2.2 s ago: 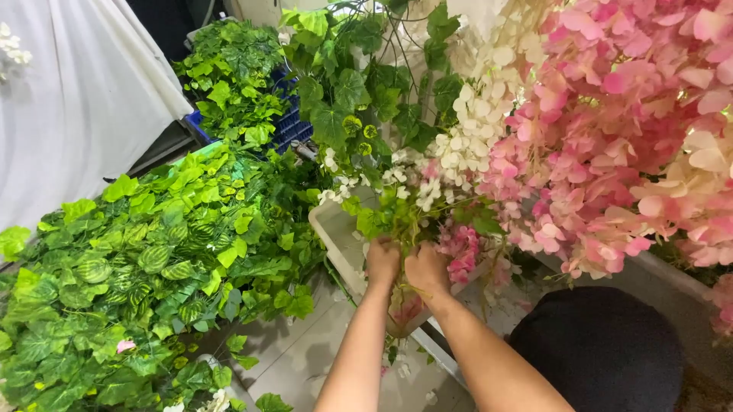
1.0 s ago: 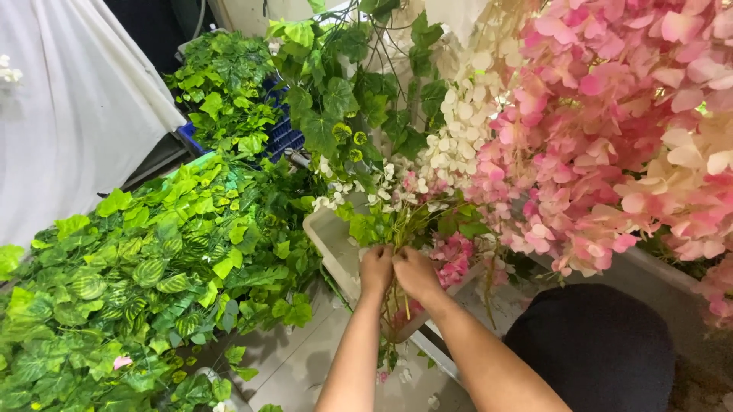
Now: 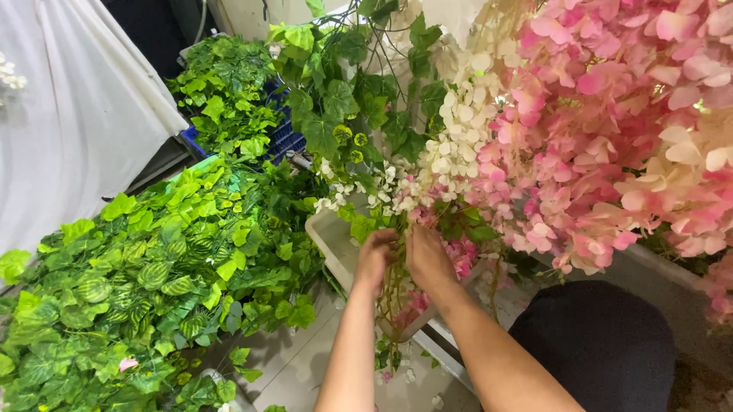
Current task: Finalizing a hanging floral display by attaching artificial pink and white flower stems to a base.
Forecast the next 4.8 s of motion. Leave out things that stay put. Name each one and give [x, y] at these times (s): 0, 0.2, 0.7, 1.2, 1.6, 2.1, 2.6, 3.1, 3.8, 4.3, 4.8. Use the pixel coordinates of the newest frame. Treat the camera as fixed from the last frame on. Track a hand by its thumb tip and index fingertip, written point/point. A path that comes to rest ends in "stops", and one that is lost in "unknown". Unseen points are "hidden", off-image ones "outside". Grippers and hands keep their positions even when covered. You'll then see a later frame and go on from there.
pink artificial wisteria stem: [417, 227] [416, 222] [408, 223] [406, 229] [405, 229] [404, 227] [396, 217] [380, 214] [346, 229] [367, 208] [349, 202]
left hand: [391, 250]/[396, 231] [409, 272]/[417, 246] [375, 226]/[401, 248] [340, 225]/[370, 242] [361, 222]/[377, 232] [350, 213]/[371, 223] [395, 226]/[385, 215] [373, 204]/[357, 214] [350, 213]/[367, 241] [386, 208]/[382, 199] [341, 203]/[360, 207]
right hand: [404, 237]/[410, 243] [392, 246]/[400, 249] [407, 245]/[408, 219] [390, 266]/[393, 240] [391, 257]/[389, 245] [400, 264]/[397, 239] [394, 264]/[383, 248] [393, 250]/[395, 253] [407, 258]/[406, 243] [400, 240]/[402, 241] [416, 245]/[422, 224]

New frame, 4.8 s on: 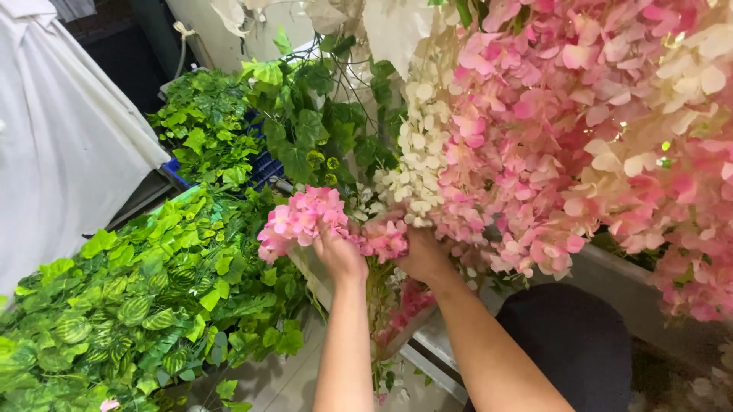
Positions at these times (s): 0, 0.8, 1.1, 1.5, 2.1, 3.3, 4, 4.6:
pink artificial wisteria stem: [321, 220] [326, 209] [374, 167] [497, 93] outside outside outside outside
left hand: [312, 222]/[330, 224] [334, 202]/[350, 198] [406, 176]/[409, 156] [549, 129]/[564, 114] outside outside outside outside
right hand: [390, 256]/[395, 236] [413, 199]/[390, 190] [391, 193]/[382, 182] [539, 137]/[538, 124] unknown

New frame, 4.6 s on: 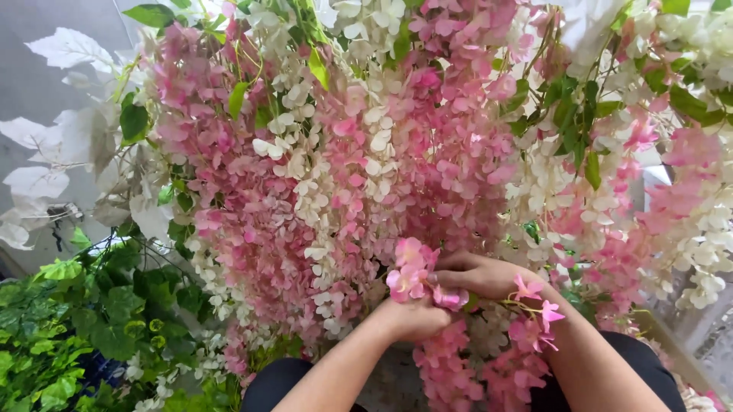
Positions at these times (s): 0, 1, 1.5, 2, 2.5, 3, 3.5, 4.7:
pink artificial wisteria stem: [458, 303] [491, 312] [479, 347] [498, 367] [506, 361] [449, 339] [456, 340] [443, 334]
left hand: [456, 308]/[459, 304] [452, 258]/[456, 265] [478, 310]/[491, 307] [509, 344]/[490, 347] [496, 336]/[494, 343] [463, 303]/[458, 304] [463, 284]/[447, 306] [432, 242]/[445, 262]
right hand: [429, 277]/[427, 290] [482, 247]/[456, 253] [441, 267]/[421, 260] [462, 316]/[445, 322] [458, 310]/[439, 318] [437, 273]/[427, 269] [447, 258]/[428, 249] [473, 178]/[456, 142]

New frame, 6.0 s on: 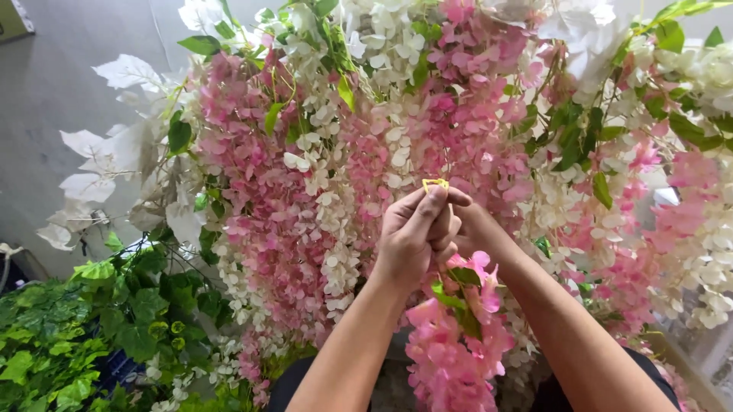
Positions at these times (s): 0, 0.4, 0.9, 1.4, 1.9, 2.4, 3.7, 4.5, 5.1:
pink artificial wisteria stem: [458, 320] [457, 324] [447, 329] [450, 326] [444, 338] [449, 337] [435, 322] [437, 322] [419, 317]
left hand: [439, 190]/[466, 197] [452, 222]/[469, 223] [454, 224]/[479, 224] [444, 217]/[466, 220] [471, 241]/[470, 261] [485, 246]/[454, 274] [417, 211]/[430, 234] [415, 209]/[426, 233] [385, 202]/[395, 221]
right hand: [434, 227]/[434, 205] [473, 215]/[458, 230] [456, 244]/[459, 253] [450, 248]/[456, 241] [454, 257]/[459, 263] [448, 255]/[452, 262] [439, 256]/[437, 258] [434, 267]/[441, 269] [423, 276]/[433, 278]

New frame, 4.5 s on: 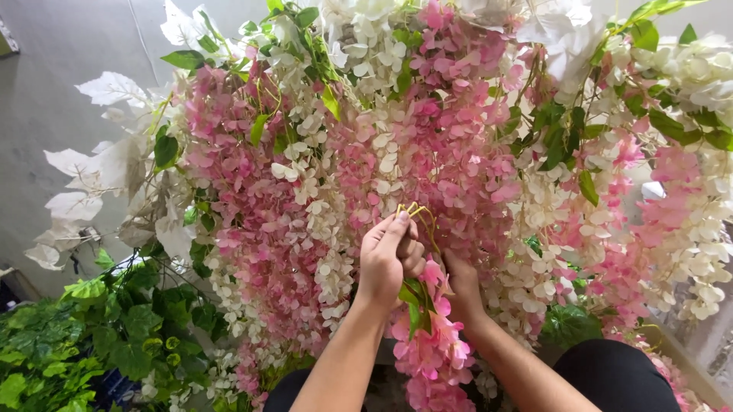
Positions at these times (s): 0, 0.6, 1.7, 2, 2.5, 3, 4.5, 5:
pink artificial wisteria stem: [431, 326] [413, 323] [412, 327] [408, 319] [410, 315] [402, 315] [416, 318] [415, 322]
left hand: [403, 213]/[415, 237] [373, 208]/[384, 226] [381, 207]/[387, 229] [365, 203]/[368, 221] [359, 206]/[369, 223] [358, 204]/[364, 226] [376, 203]/[387, 225] [409, 217]/[424, 241]
right hand: [427, 270]/[434, 273] [416, 280]/[427, 281] [417, 271]/[432, 281] [447, 267]/[458, 289] [440, 279]/[451, 287] [445, 288]/[457, 301] [452, 241]/[444, 268] [453, 234]/[447, 267]

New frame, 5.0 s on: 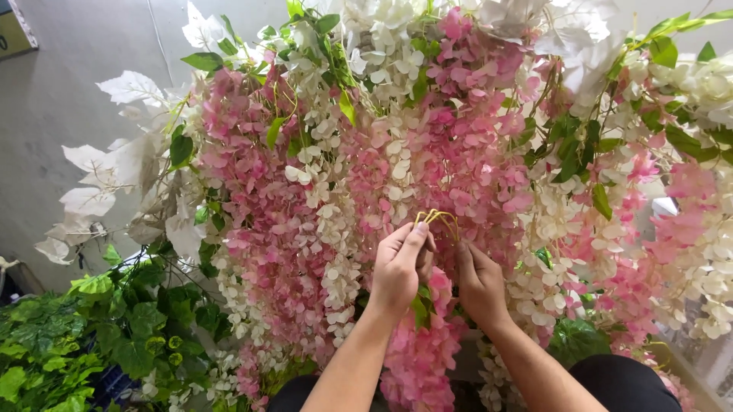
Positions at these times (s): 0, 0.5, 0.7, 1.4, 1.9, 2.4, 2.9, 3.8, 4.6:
pink artificial wisteria stem: [424, 332] [436, 333] [438, 336] [444, 340] [439, 339] [441, 338] [446, 337] [441, 338] [449, 335]
left hand: [421, 225]/[436, 250] [429, 229]/[444, 250] [429, 227]/[442, 252] [444, 237]/[457, 268] [445, 238]/[455, 252] [444, 236]/[456, 251] [448, 237]/[457, 249] [442, 238]/[455, 251] [453, 244]/[464, 251]
right hand: [463, 244]/[456, 276] [466, 240]/[461, 266] [460, 242]/[454, 264] [467, 237]/[462, 266] [467, 240]/[453, 250] [466, 242]/[458, 237] [471, 246]/[476, 236] [456, 253]/[455, 248] [462, 242]/[462, 237]

